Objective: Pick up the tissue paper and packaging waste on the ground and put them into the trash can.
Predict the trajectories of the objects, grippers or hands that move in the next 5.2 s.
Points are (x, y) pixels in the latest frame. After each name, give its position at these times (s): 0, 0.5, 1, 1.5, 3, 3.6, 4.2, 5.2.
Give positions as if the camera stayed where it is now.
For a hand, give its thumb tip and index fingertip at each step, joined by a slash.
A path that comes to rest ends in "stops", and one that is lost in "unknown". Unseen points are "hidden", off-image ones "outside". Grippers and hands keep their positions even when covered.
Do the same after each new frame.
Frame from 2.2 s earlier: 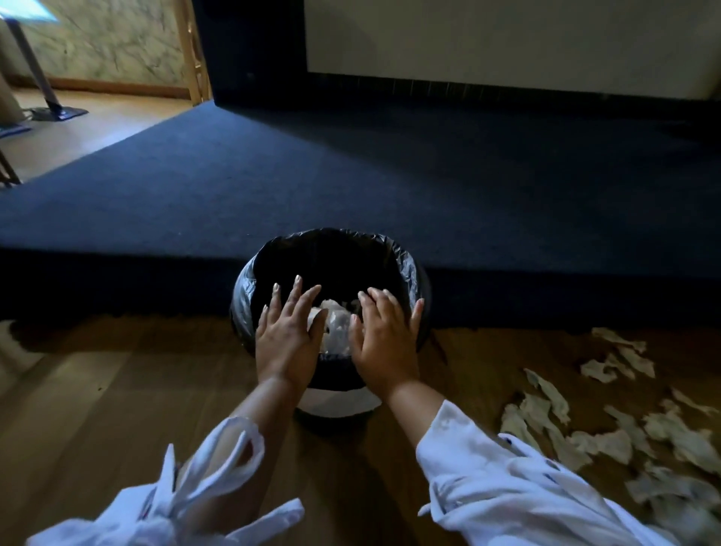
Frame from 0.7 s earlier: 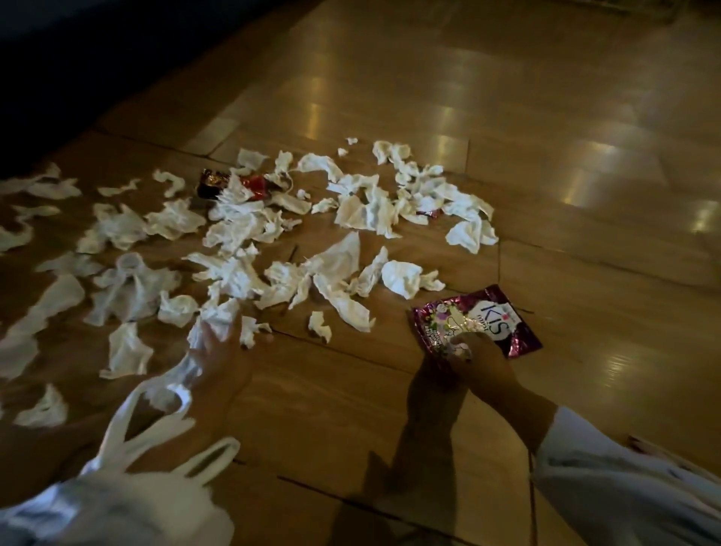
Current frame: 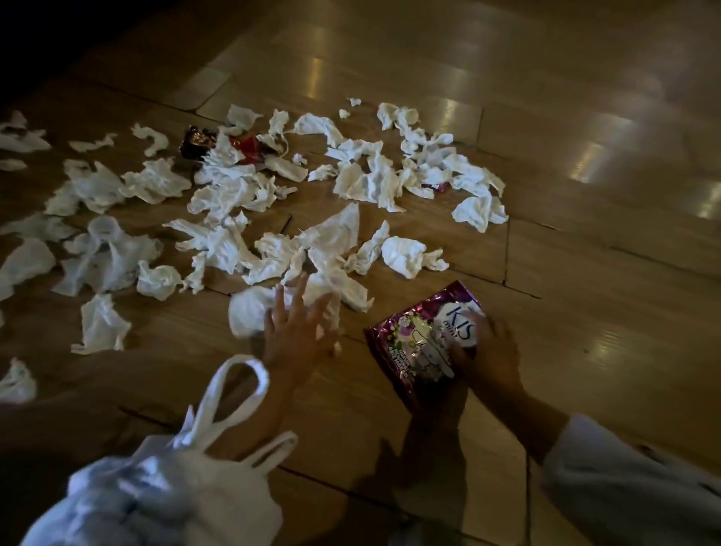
purple KIS mint bag: (426, 341) (416, 362) (252, 356) hidden hidden hidden hidden hidden
crumpled white tissue: (265, 311) (258, 361) outside hidden hidden hidden hidden hidden
left hand: (340, 323)/(330, 289) (300, 365)/(285, 352) outside unknown
right hand: (447, 338)/(466, 307) (448, 372)/(466, 341) (301, 369)/(313, 326) unknown

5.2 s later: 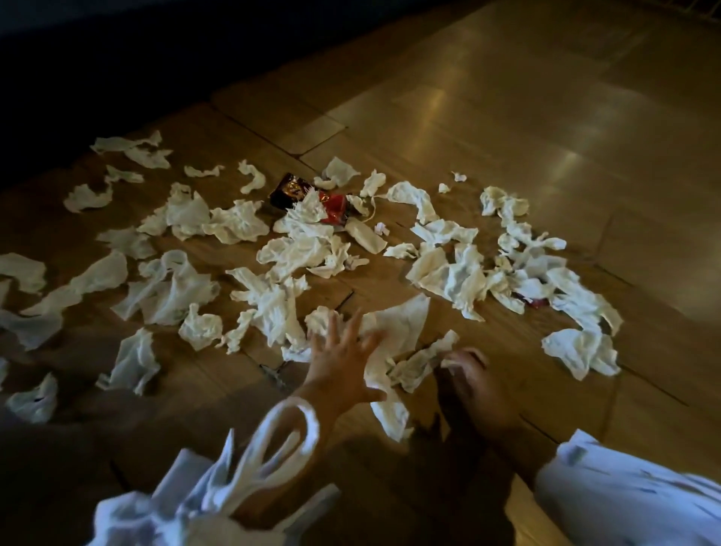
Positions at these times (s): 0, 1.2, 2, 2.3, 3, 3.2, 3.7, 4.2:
large bunch of white tissues: (381, 343) (231, 362) (149, 406) (154, 409) (94, 414) (87, 415) outside hidden
bunch of thin white tissues: (167, 288) (167, 288) (155, 290) (189, 337) (146, 341) (142, 349) (2, 374) hidden
left hand: (387, 390)/(383, 324) (223, 348)/(226, 342) (165, 397)/(147, 364) (181, 407)/(162, 376) (123, 409)/(86, 390) (116, 403)/(100, 390) outside unknown
right hand: (449, 368)/(438, 355) (285, 303)/(269, 291) (146, 312)/(154, 283) (209, 371)/(221, 360) (120, 337)/(151, 331) (126, 368)/(116, 343) outside unknown

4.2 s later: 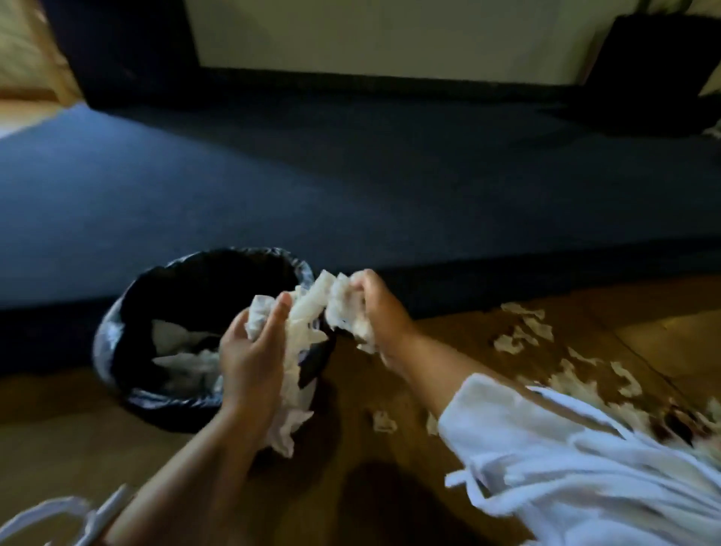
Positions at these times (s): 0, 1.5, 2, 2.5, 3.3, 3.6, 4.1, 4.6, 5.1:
large bunch of white tissues: (288, 343) (234, 340) hidden hidden hidden hidden hidden hidden hidden
bunch of thin white tissues: (349, 307) (271, 328) hidden hidden hidden hidden hidden hidden hidden
bunch of white tissue strips: (452, 420) (452, 420) (452, 420) (452, 420) (479, 416) (480, 406) (486, 438) (382, 312) (215, 312)
twisted white tissues: hidden hidden hidden (512, 414) (522, 391) (533, 406) (511, 430) (413, 320) (259, 315)
left hand: (286, 293)/(282, 322) (292, 355)/(277, 332) (404, 393)/(393, 369) (456, 400)/(455, 384) (479, 431)/(469, 405) (474, 393)/(479, 364) (489, 440)/(485, 425) (387, 292)/(379, 319) (231, 303)/(210, 323)
right hand: (353, 284)/(347, 301) (297, 359)/(274, 325) (448, 376)/(435, 367) (514, 421)/(512, 396) (523, 395)/(518, 384) (534, 406)/(524, 393) (521, 442)/(513, 433) (401, 293)/(398, 304) (257, 280)/(258, 281)

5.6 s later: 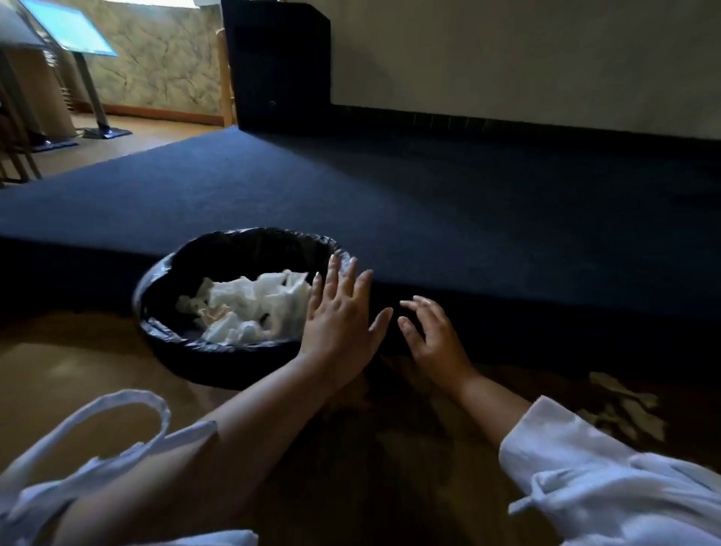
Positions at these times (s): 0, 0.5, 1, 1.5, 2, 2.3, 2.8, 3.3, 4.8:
small white tissue scraps: (592, 426) (592, 426) (592, 426) (620, 425) (662, 503) (671, 541) (630, 467) (385, 249) hidden
bunch of crumpled white tissues: (705, 522) (705, 522) (712, 510) outside outside outside (693, 451) (429, 260) hidden
left hand: (390, 301)/(368, 257) (574, 486)/(548, 443) (599, 466)/(579, 424) (665, 464)/(636, 415) (719, 543)/(673, 476) (677, 535)/(674, 504) (660, 467)/(654, 472) (401, 237)/(402, 263) (486, 318)/(470, 302)
right hand: (398, 317)/(399, 299) (651, 473)/(650, 461) (671, 512)/(654, 502) outside outside (712, 491)/(714, 484) (666, 443)/(685, 462) (423, 224)/(423, 243) (503, 359)/(496, 347)

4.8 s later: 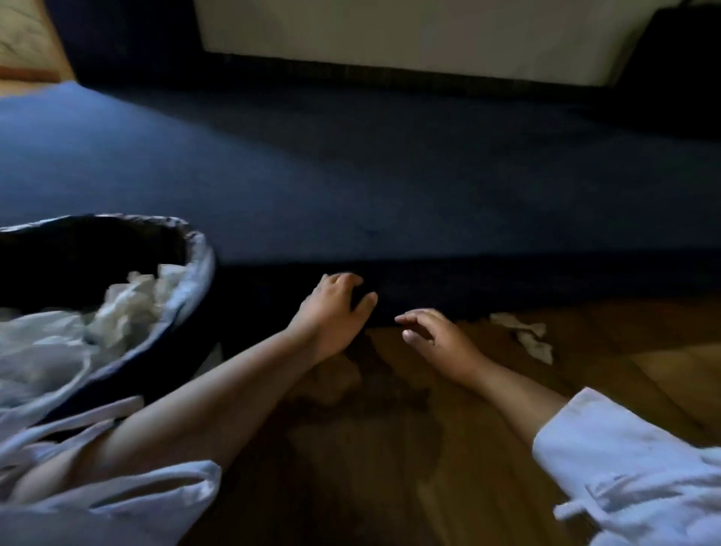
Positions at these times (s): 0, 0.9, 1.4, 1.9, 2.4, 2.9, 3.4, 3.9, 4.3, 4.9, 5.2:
black and red wrapper: outside outside outside outside outside (629, 416) (375, 235) (90, 274) (81, 261) stops
pair of white tissue scraps: (527, 335) hidden hidden (527, 353) (588, 430) (545, 395) (279, 253) (130, 274) (2, 292) hidden hidden

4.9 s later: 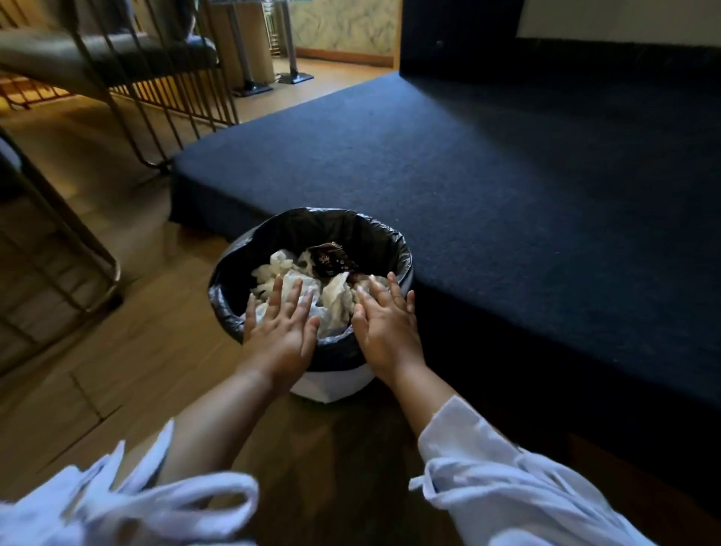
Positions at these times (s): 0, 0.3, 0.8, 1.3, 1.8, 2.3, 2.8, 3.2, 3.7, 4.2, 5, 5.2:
left hand: (317, 314)/(311, 278) (315, 310)/(313, 275) (339, 328)/(330, 284) unknown
right hand: (356, 304)/(357, 281) (354, 297)/(358, 276) (428, 498)/(485, 446) unknown

